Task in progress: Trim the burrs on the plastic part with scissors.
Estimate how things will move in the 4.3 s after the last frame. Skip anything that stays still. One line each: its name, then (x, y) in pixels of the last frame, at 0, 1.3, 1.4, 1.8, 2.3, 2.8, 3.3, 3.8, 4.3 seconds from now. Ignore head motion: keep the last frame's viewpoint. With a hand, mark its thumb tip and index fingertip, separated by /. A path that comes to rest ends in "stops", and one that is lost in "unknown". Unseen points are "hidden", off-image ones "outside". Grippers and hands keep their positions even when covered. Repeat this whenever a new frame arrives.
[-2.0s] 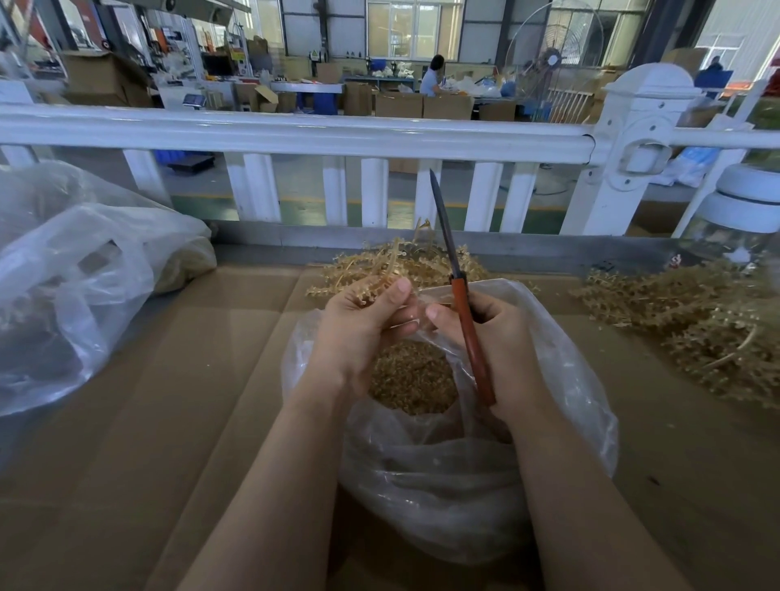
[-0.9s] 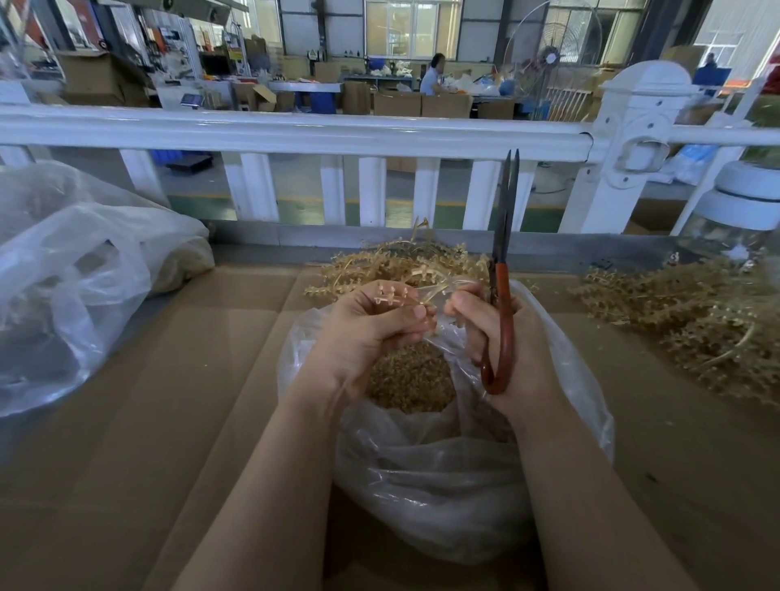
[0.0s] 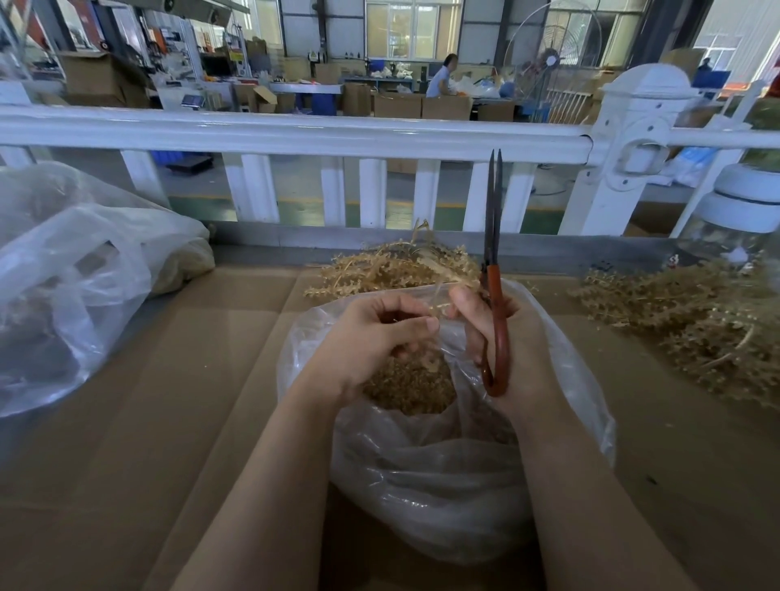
red-handled scissors: (491, 267) (457, 276) (450, 281) (429, 307) stops
golden plastic sprig: (436, 299) (385, 280) (365, 272) (349, 258) (348, 257) (344, 255) (346, 255) (345, 257) (362, 273)
left hand: (437, 326)/(434, 323) (403, 283)/(408, 296) (394, 283)/(402, 290) (379, 279)/(389, 278) (378, 284)/(386, 289) (376, 277)/(383, 284) (375, 282)/(383, 283) (375, 281)/(382, 276) (390, 297)/(394, 291)
right hand: (455, 290)/(452, 306) (426, 310)/(426, 299) (417, 313)/(423, 310) (395, 339)/(427, 314) (398, 339)/(433, 319) (398, 339)/(435, 332) (398, 336)/(436, 327) (398, 333)/(444, 337) (404, 323)/(424, 318)

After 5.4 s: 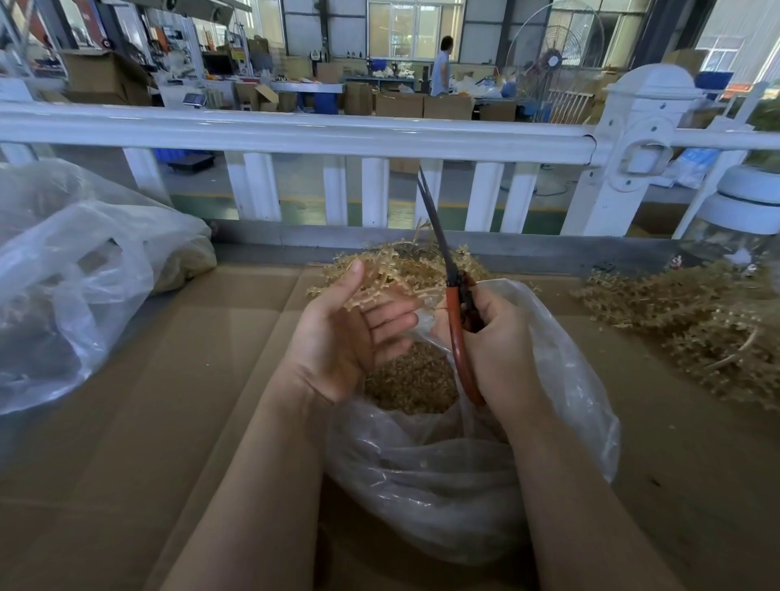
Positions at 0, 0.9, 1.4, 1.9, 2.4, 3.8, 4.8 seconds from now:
red-handled scissors: (455, 279) (433, 303) stops
golden plastic sprig: (396, 292) (382, 273) (378, 274) (382, 272) (384, 273) stops
left hand: (363, 263)/(400, 282) (383, 281)/(377, 282) (387, 288)/(388, 293) (389, 290)/(388, 289) (394, 288)/(392, 286) (387, 286)/(391, 275) (392, 286)/(401, 275)
right hand: (430, 312)/(436, 313) (400, 334)/(439, 320) (402, 335)/(439, 321) (407, 327)/(442, 322) (405, 329)/(437, 321) (407, 328)/(444, 328) (403, 332)/(433, 319)

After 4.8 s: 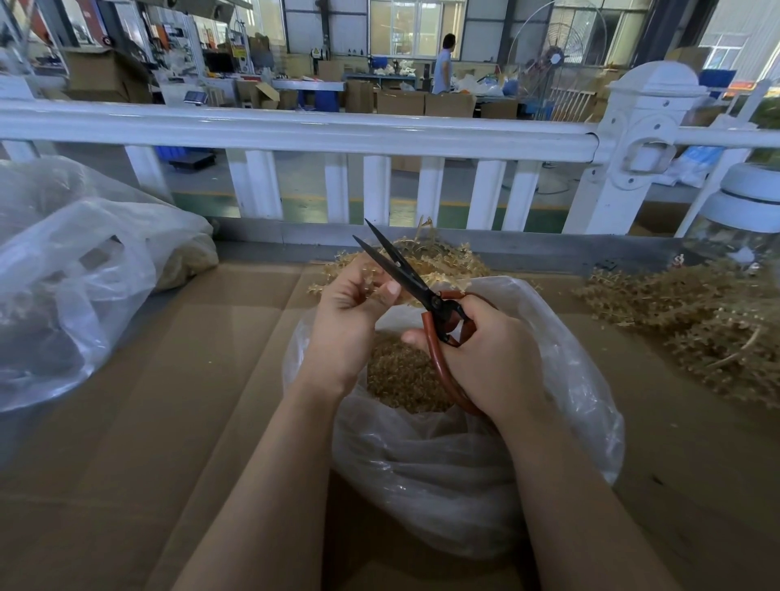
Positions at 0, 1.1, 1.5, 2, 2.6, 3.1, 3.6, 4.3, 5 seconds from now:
red-handled scissors: (436, 305) (482, 269) (492, 267) (501, 271) (494, 272) (506, 268) (497, 271) (482, 282) (487, 279)
golden plastic sprig: (389, 275) (426, 292) (435, 296) (433, 288) (435, 289) (428, 297) (439, 299) (432, 278) (432, 277)
left hand: (395, 284)/(405, 273) (398, 293)/(404, 292) (409, 284)/(418, 283) (399, 277)/(398, 283) (386, 258)/(398, 281) (384, 263)/(390, 268) (436, 307)/(425, 302) (431, 290)/(417, 290) (414, 297)/(400, 278)
right hand: (407, 330)/(436, 317) (444, 297)/(447, 306) (446, 293)/(446, 283) (465, 302)/(450, 303) (457, 295)/(456, 308) (464, 291)/(468, 302) (454, 293)/(453, 304) (432, 314)/(432, 297) (438, 307)/(441, 294)

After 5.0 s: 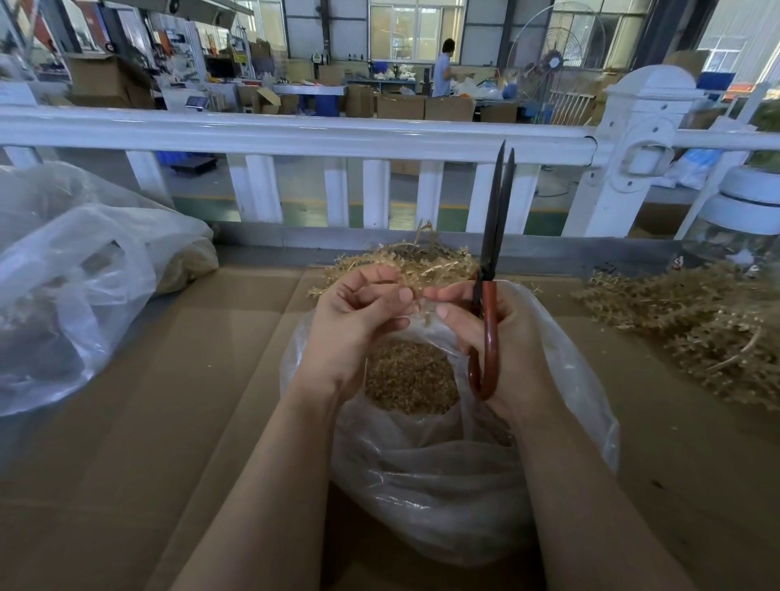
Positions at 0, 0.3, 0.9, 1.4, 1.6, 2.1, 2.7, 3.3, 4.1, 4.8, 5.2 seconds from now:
red-handled scissors: (485, 281) (473, 278) (471, 278) (441, 297) (432, 306) (430, 307) (435, 304) (436, 305) (436, 305) (451, 285) (436, 293)
golden plastic sprig: (430, 280) (441, 275) (437, 290) (397, 255) (399, 250) (396, 250) (401, 249) (405, 247) (416, 254) (445, 296) (431, 297)
left hand: (412, 300)/(398, 281) (416, 296)/(401, 275) (437, 313)/(430, 317) (388, 276)/(391, 281) (384, 279)/(395, 279) (382, 278)/(393, 279) (388, 281)/(394, 281) (389, 283)/(393, 282) (393, 291)/(397, 290) (426, 317)/(428, 310) (421, 293)/(419, 301)
right hand: (436, 310)/(439, 297) (423, 312)/(432, 303) (430, 311)/(442, 302) (408, 328)/(435, 313) (397, 339)/(431, 316) (398, 335)/(437, 329) (408, 327)/(444, 323) (405, 330)/(442, 327) (405, 332)/(437, 324) (421, 310)/(429, 319) (416, 320)/(422, 317)

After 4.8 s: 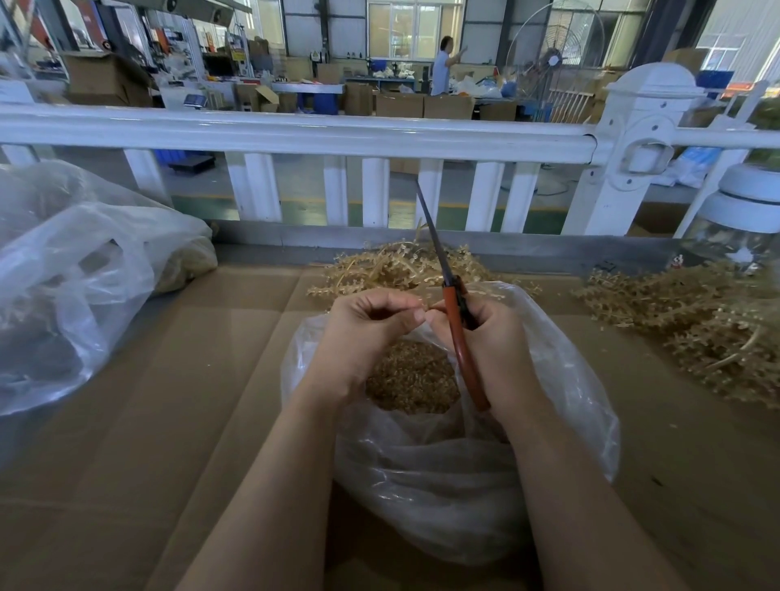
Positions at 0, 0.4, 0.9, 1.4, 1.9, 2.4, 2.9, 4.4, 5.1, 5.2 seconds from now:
red-handled scissors: (451, 284) (436, 292) (434, 301) (434, 304) (432, 305) (433, 306) (439, 298) (431, 309) stops
golden plastic sprig: (445, 295) (431, 296) (411, 270) (412, 266) (412, 262) (411, 263) (413, 269) (418, 290) stops
left hand: (426, 316)/(428, 308) (421, 292)/(418, 300) (384, 271)/(386, 291) (382, 277)/(391, 283) (381, 274)/(390, 283) (383, 275)/(389, 282) (384, 278)/(390, 284) (381, 283)/(389, 288) (384, 281)/(393, 288) (387, 282)/(390, 293)
right hand: (420, 308)/(429, 318) (415, 318)/(421, 316) (401, 330)/(431, 311) (404, 333)/(443, 323) (404, 327)/(446, 331) (405, 328)/(442, 331) (409, 320)/(426, 316) (402, 329)/(443, 331) (402, 329)/(442, 327) (406, 324)/(446, 331)

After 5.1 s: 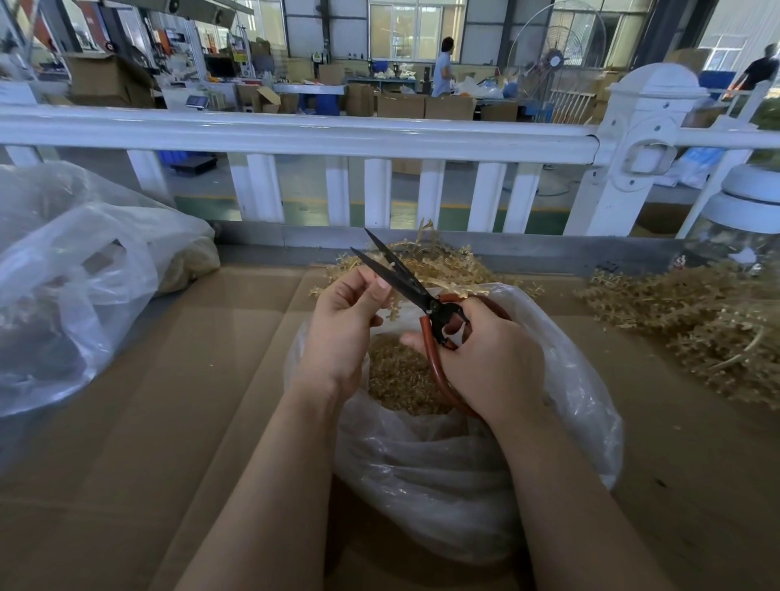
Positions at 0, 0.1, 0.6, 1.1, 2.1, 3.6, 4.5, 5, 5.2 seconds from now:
red-handled scissors: (435, 310) (436, 308) (435, 309) (434, 309) (434, 312) (434, 311) (433, 312) (441, 304) (458, 289)
golden plastic sprig: (422, 290) (423, 290) (422, 290) (421, 291) (418, 293) (413, 294) (389, 272) (374, 262) (376, 259)
left hand: (386, 281)/(396, 288) (390, 283)/(392, 294) (389, 280)/(394, 281) (386, 285)/(390, 287) (372, 272)/(383, 270) (378, 281)/(387, 295) (341, 272)/(350, 274) (332, 282)/(336, 284) (336, 279)/(345, 279)
right hand: (405, 330)/(444, 328) (409, 324)/(449, 332) (405, 334)/(443, 334) (405, 335)/(440, 338) (406, 336)/(450, 345) (404, 333)/(441, 330) (403, 335)/(433, 330) (411, 329)/(436, 329) (434, 310)/(445, 308)

